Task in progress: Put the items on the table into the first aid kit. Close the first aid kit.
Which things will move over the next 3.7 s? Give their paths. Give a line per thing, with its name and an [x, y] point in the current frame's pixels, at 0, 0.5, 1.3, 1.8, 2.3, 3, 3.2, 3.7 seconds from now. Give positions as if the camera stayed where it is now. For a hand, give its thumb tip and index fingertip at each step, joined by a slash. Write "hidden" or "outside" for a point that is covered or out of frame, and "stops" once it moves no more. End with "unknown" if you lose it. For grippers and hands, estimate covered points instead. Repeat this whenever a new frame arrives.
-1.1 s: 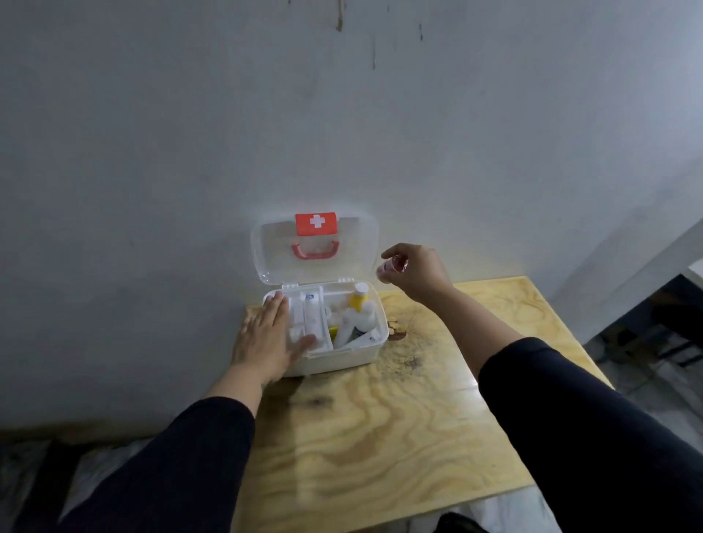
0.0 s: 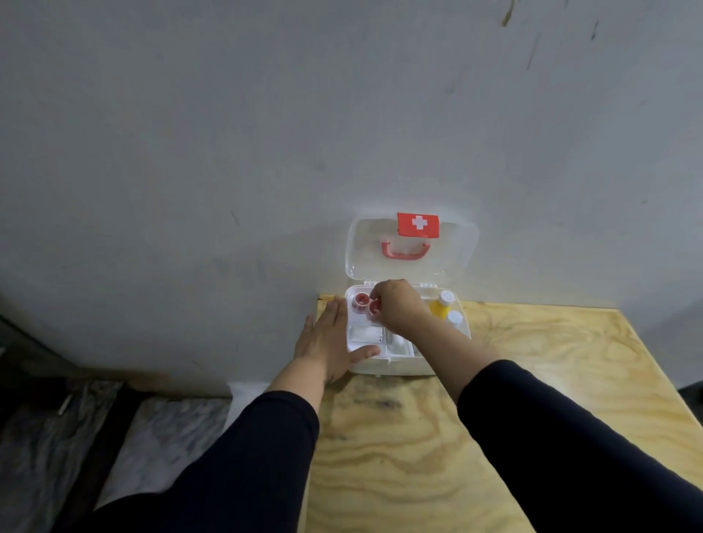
clear first aid kit lid with red handle and latch: [410, 249] [410, 249] [406, 249] [417, 294] [408, 318] [404, 299] stops
left hand: [378, 343]/[342, 294] [377, 342]/[343, 292] [382, 240]/[365, 207] [382, 317]/[371, 268] [379, 377]/[364, 328] [392, 327]/[390, 282] [389, 326]/[391, 281] [380, 326]/[390, 284]
right hand: [376, 305]/[374, 301] [375, 309]/[376, 288] [428, 236]/[428, 208] [434, 316]/[438, 288] [419, 384]/[423, 349] [417, 337]/[418, 298] [416, 335]/[418, 296] [422, 335]/[418, 300]

